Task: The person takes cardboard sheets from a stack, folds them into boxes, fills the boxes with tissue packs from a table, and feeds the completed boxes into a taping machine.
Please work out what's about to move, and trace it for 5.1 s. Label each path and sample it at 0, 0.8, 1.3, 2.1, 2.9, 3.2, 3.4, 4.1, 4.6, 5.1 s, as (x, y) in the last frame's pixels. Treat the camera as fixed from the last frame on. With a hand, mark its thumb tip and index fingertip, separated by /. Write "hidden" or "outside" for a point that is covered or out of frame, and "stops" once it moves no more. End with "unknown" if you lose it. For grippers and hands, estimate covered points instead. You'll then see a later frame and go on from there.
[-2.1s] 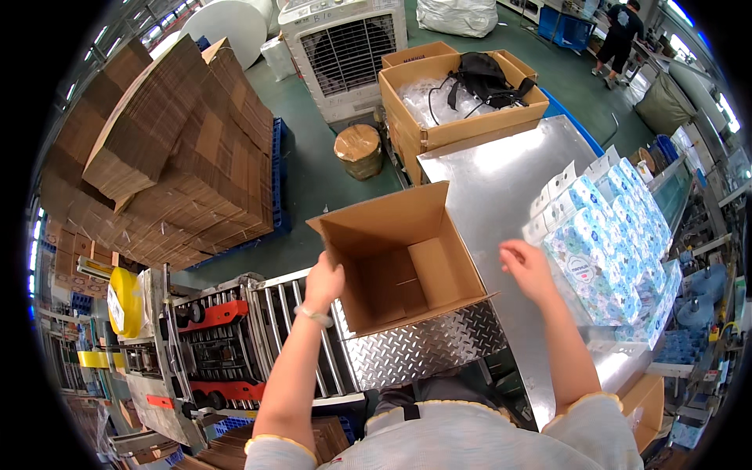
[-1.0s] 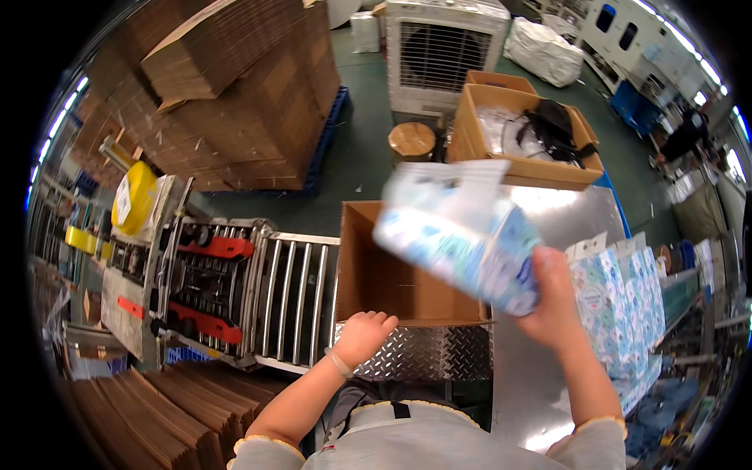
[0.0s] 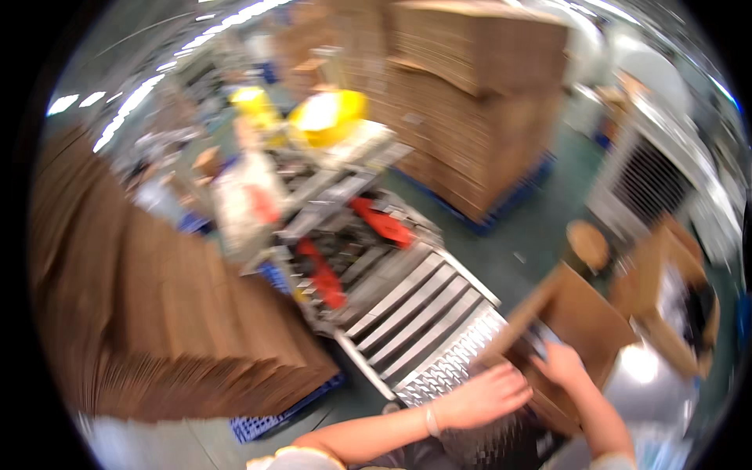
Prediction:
brown cardboard box: hidden hidden (684, 173) (435, 387) (458, 448) (466, 442) (444, 413) hidden hidden (507, 416)
blue floral tissue pack: (543, 341) (559, 359) stops
right hand: (535, 362)/(546, 344) (380, 438)/(382, 425) outside/(553, 469) outside/(490, 469) outside outside (547, 455)/(551, 446) (465, 448)/(478, 444) (498, 463)/(514, 459) outside

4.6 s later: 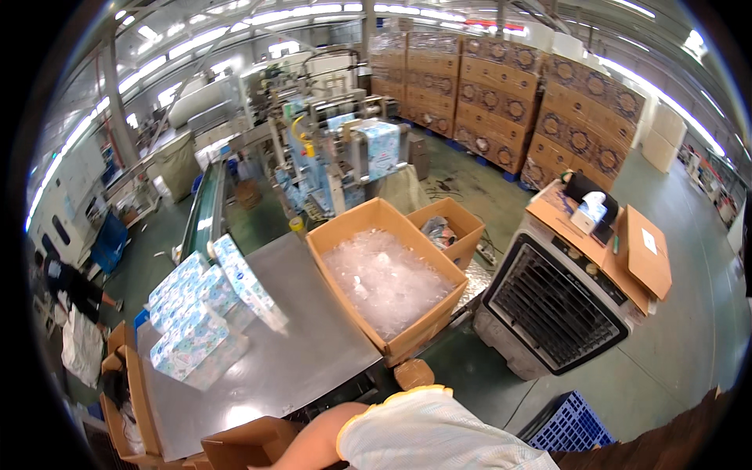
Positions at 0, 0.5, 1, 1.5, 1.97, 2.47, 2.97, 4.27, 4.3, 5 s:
brown cardboard box: hidden outside (256, 449) hidden hidden hidden outside stops
blue floral tissue pack: (244, 280) (244, 280) (248, 277) (289, 327) (257, 352) (212, 389) (158, 432) (316, 453) (320, 454) (317, 463)
blue floral tissue pack: (189, 342) (189, 342) (189, 342) (189, 342) (189, 342) (189, 342) (189, 342) (172, 369) (166, 394) (302, 465)
left hand: (259, 461)/(233, 462) outside (232, 420)/(216, 409) (286, 340)/(265, 327) (294, 321)/(282, 305) (338, 292)/(312, 282) outside/(155, 454) (338, 459)/(317, 461) (339, 458)/(321, 461) outside
right hand: outside (261, 420)/(246, 410) (253, 321)/(269, 289) (372, 383)/(373, 372) (459, 369)/(458, 368) (453, 374)/(452, 373) (360, 407)/(360, 404) (198, 371)/(154, 348) (192, 388)/(145, 364) outside

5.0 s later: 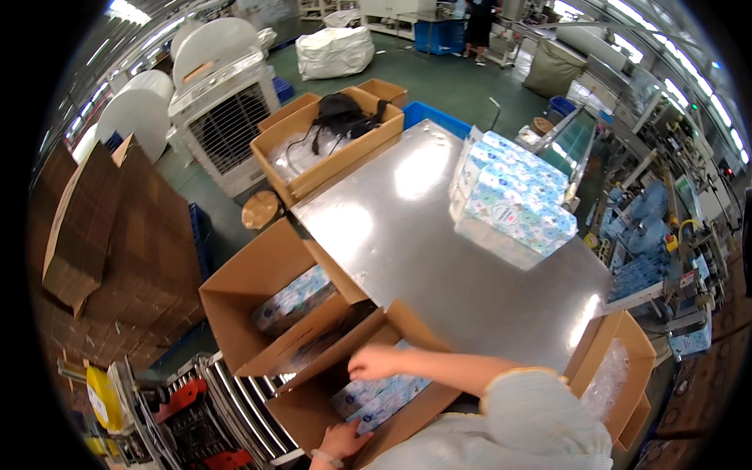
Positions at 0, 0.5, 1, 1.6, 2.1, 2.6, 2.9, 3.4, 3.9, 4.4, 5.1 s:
blue floral tissue pack: (515, 217) (493, 222) (477, 264) (368, 399) (387, 410) (394, 403) stops
blue floral tissue pack: (517, 184) (517, 184) (506, 187) (518, 267) (361, 371) (357, 359) stops
small clear plastic packets: hidden hidden hidden hidden hidden hidden hidden (583, 413) (406, 375) (382, 367) (353, 368)
left hand: (372, 433)/(358, 422) (444, 293)/(448, 277) (465, 289)/(475, 247) (368, 430)/(350, 403) (408, 419)/(394, 394) (375, 389)/(359, 364) (372, 381)/(359, 370) (381, 386)/(381, 377) (392, 378)/(403, 373) (356, 378)/(364, 376) (374, 390)/(370, 389)
right hand: (358, 381)/(354, 374) (527, 264)/(533, 228) (525, 214)/(536, 180) (515, 290)/(518, 237) (360, 380)/(333, 390) (572, 334)/(581, 326) (563, 405)/(573, 408) (594, 408)/(591, 406) (407, 385)/(405, 389) (374, 359)/(374, 359) (618, 390)/(623, 383)

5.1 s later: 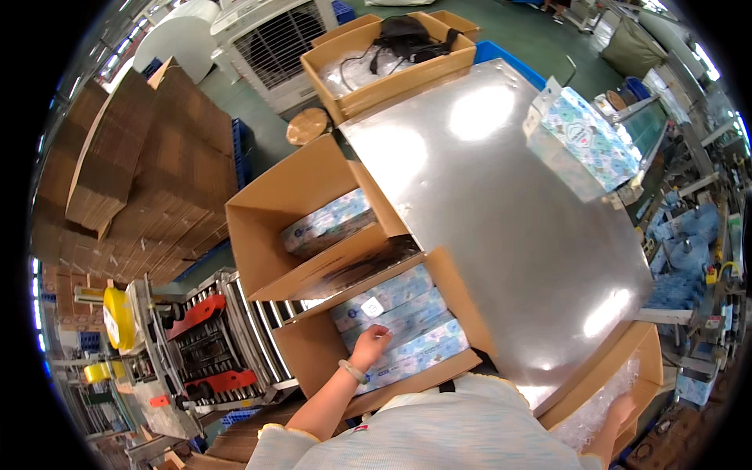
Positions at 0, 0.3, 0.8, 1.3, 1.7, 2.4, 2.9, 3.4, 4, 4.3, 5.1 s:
blue floral tissue pack: (590, 139) (590, 139) (574, 136) (563, 232) (360, 338) (388, 331) (414, 319) (414, 319) hidden hidden hidden
blue floral tissue pack: hidden hidden hidden hidden hidden (736, 161) (736, 161) (736, 161) (736, 161) (736, 161) (679, 160)
left hand: (390, 335)/(386, 333) (414, 324)/(413, 315) (360, 303)/(359, 303) (399, 354)/(394, 330) (386, 380)/(370, 353) (389, 354)/(367, 319) (398, 343)/(376, 300) (389, 348)/(362, 310) (381, 346)/(360, 306) (377, 346)/(359, 310) (383, 347)/(361, 310)
right hand: (620, 397)/(626, 392) (618, 257)/(629, 242) (586, 163)/(601, 129) (564, 259)/(595, 216) (429, 360)/(424, 314) (390, 344)/(384, 316) (441, 305)/(445, 304) (448, 300)/(451, 306) (581, 239)/(577, 238) (595, 176)/(608, 177) (569, 183)/(583, 173)

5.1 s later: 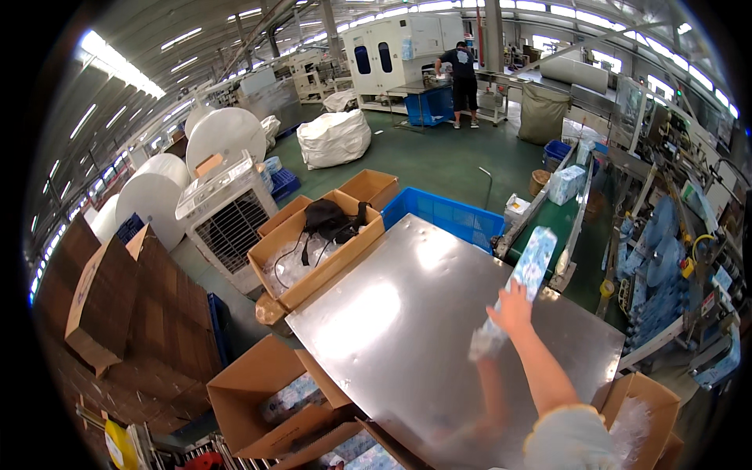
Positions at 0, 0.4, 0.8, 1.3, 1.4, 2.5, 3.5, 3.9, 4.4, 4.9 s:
brown cardboard box: (353, 450) (353, 450) (353, 450) (353, 450) (353, 450) outside outside outside outside outside
blue floral tissue pack: (523, 280) (416, 446) hidden outside outside outside hidden hidden hidden hidden
left hand: outside/(336, 461) outside/(345, 462) outside/(342, 467) outside outside outside outside outside unknown
right hand: (489, 311)/(502, 294) (478, 388)/(477, 347) outside/(350, 469) (355, 468)/(337, 446) (354, 467)/(341, 444) outside outside/(255, 469) outside/(227, 459) outside outside

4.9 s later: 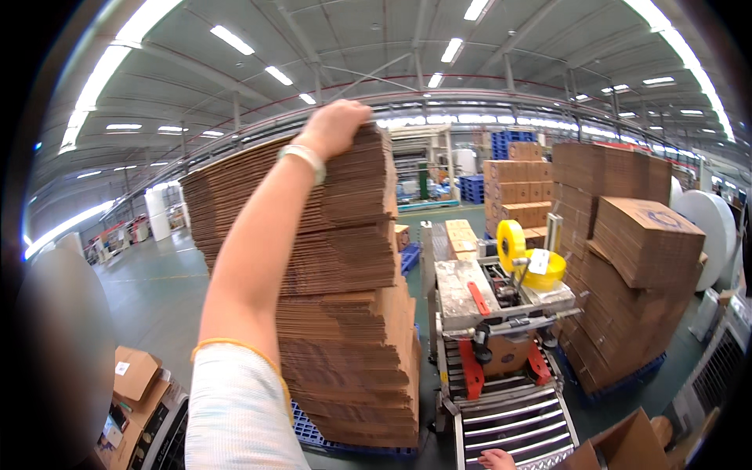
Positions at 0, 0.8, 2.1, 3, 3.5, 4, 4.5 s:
brown cardboard box: (294, 139) (595, 354) outside (493, 467) outside outside outside
left hand: (346, 122)/(362, 111) (666, 330)/(640, 296) outside (496, 406)/(494, 414) outside (531, 452)/(541, 444) unknown
right hand: (486, 455)/(486, 452) outside outside outside outside unknown

